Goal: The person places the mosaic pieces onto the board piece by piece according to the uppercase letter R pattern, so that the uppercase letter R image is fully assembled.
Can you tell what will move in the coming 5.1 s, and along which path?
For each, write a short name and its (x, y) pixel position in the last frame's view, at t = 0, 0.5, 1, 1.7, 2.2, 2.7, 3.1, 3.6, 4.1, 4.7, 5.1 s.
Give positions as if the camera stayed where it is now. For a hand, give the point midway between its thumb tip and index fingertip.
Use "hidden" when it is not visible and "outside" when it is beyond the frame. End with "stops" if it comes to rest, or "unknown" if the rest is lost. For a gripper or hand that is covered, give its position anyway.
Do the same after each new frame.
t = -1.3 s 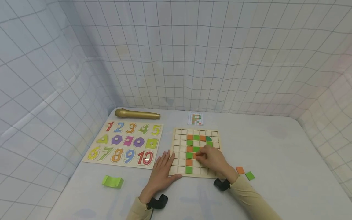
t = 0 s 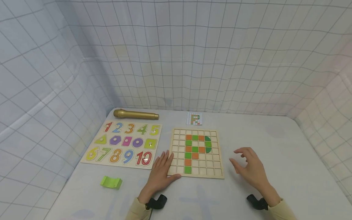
green square tile: (248, 175) (248, 175) (248, 175) (248, 175) (249, 173) (249, 173) (249, 169) (229, 164) (208, 164) (202, 163) (202, 163)
right hand: (227, 157) (238, 164) (239, 170) (241, 175) (243, 175) (243, 174) (243, 170) (223, 165) (202, 165) (196, 163) (198, 164)

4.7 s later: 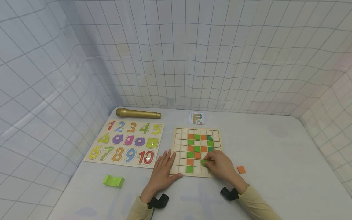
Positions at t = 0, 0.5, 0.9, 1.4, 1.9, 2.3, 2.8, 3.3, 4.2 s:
orange square tile: (241, 169) (241, 169) (241, 169) (241, 169) (241, 169) (241, 169) (241, 170) (242, 171) (217, 171)
right hand: (199, 163) (200, 163) (217, 161) (230, 166) (231, 170) (232, 171) (235, 171) (235, 171) (210, 172)

